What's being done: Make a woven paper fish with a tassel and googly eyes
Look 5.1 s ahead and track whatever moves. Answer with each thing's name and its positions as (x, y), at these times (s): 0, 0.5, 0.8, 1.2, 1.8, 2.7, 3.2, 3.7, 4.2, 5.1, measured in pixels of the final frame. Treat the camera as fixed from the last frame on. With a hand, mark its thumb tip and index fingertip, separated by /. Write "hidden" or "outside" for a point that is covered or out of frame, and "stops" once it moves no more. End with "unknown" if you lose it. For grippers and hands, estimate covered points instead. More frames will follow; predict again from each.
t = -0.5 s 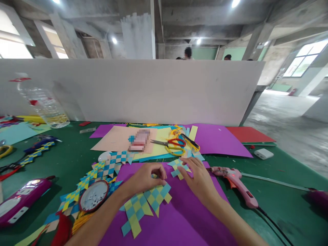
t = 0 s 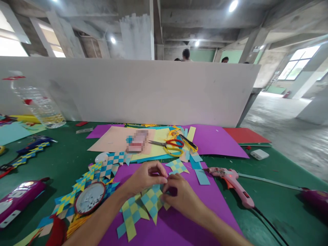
blue and yellow woven paper piece: (154, 199) (173, 164) (168, 172) (172, 190) (178, 196) (177, 197) (175, 197) (177, 197) (180, 198) (177, 202)
left hand: (168, 180)/(164, 176) (155, 156)/(160, 157) (166, 172)/(163, 168) (170, 179)/(170, 162) (176, 203)/(178, 188) (175, 197)/(177, 189) (175, 205)/(175, 193) (180, 209)/(177, 195) (177, 199)/(178, 201) (174, 197)/(176, 200)
right hand: (163, 195)/(163, 195) (179, 165)/(181, 168) (173, 171)/(177, 175) (179, 175)/(178, 174) (200, 179)/(198, 178) (190, 212)/(181, 201) (187, 211)/(180, 201) (186, 210)/(182, 208) (189, 207)/(184, 203) (227, 186)/(237, 185)

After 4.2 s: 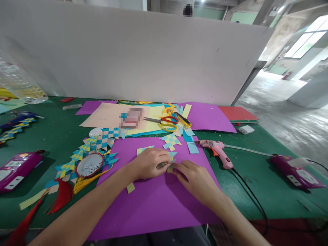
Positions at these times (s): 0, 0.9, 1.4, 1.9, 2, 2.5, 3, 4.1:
pink hot glue gun: (217, 150) (213, 146) (195, 155) (194, 156) (194, 158) (194, 157) (199, 154) (194, 158)
right hand: (178, 170)/(174, 168) (211, 153)/(220, 153) (197, 162)/(202, 158) (196, 164)/(201, 160) (195, 166)/(200, 160) (195, 165)/(200, 159) (200, 163)/(205, 161) (197, 164)/(201, 161)

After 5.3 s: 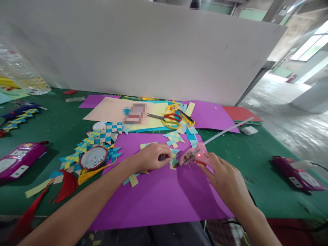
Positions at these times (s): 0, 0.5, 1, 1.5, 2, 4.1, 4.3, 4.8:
pink hot glue gun: (198, 155) (220, 150) (219, 152) stops
blue and yellow woven paper piece: (173, 158) (174, 158) (175, 158) (175, 158) (175, 159) (169, 156) (170, 156) (169, 148)
left hand: (169, 159)/(169, 161) (172, 160)/(172, 162) (175, 166)/(175, 165) (174, 163)/(172, 164) (176, 166)/(172, 164) (166, 154)/(167, 141) (169, 163)/(174, 145) (166, 141)/(167, 130)
right hand: (201, 163)/(204, 158) (217, 159)/(226, 157) (217, 156)/(223, 158) (195, 165)/(189, 158) (191, 171)/(180, 164) (202, 213)/(191, 206) (187, 193)/(179, 185) (185, 194)/(177, 187)

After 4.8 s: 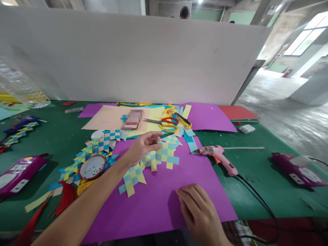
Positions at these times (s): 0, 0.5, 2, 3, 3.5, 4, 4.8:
pink hot glue gun: (218, 154) (218, 154) (217, 153) (217, 152) (204, 154) (198, 154) (196, 152)
blue and yellow woven paper piece: (167, 153) (166, 140) stops
blue and yellow woven paper piece: (152, 160) (152, 160) (166, 157) stops
left hand: (163, 146)/(163, 135) (155, 138)/(154, 134) (166, 162)/(168, 156) (170, 158)/(170, 161) (166, 153)/(166, 158) stops
right hand: (184, 199)/(175, 193) (183, 199)/(175, 193) (215, 165)/(220, 156) (215, 161)/(222, 157) (205, 165)/(209, 160) (201, 163)/(203, 160) (203, 161)/(203, 158)

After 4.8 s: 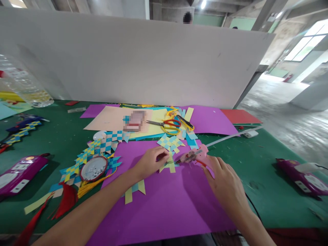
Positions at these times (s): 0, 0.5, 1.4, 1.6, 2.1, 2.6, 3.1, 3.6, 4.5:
pink hot glue gun: (200, 156) (203, 156) (199, 159) (200, 158) (197, 159) (230, 153) (227, 153) (221, 153) (223, 143)
left hand: (169, 156)/(169, 160) (170, 156)/(169, 160) (170, 155)/(169, 160) (170, 156)/(169, 160) (170, 156)/(169, 160) (171, 158)/(171, 160) (174, 169)/(175, 168) (173, 166)/(178, 164) (170, 167)/(176, 154)
right hand: (207, 166)/(207, 162) (209, 166)/(208, 161) (204, 171)/(203, 165) (205, 170)/(205, 163) (203, 171)/(203, 164) (225, 162)/(236, 159) (223, 159)/(231, 159) (217, 158)/(226, 158) (220, 146)/(229, 148)

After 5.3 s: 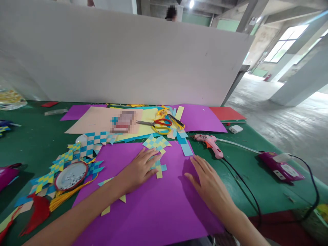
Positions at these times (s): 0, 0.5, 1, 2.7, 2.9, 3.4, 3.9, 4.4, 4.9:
blue and yellow woven paper piece: (157, 166) (155, 166) (154, 167) (147, 167) stops
light blue paper strip: (186, 148) (186, 148) (186, 148) (186, 148) (185, 149) (184, 144) (183, 139) (182, 134) (182, 134)
left hand: (158, 170)/(164, 155) (155, 170)/(161, 154) (155, 171)/(160, 155) (153, 155)/(157, 149) (153, 155)/(156, 149) (152, 155)/(156, 148) (151, 154)/(155, 149) (154, 167)/(149, 165) (152, 160)/(149, 159)
right hand: (187, 173)/(189, 159) (179, 175)/(183, 159) outside/(156, 197) (195, 162)/(188, 152) (195, 157)/(187, 154) (176, 126)/(176, 128) (169, 141)/(167, 144) (156, 183)/(153, 177) (158, 179)/(154, 176)

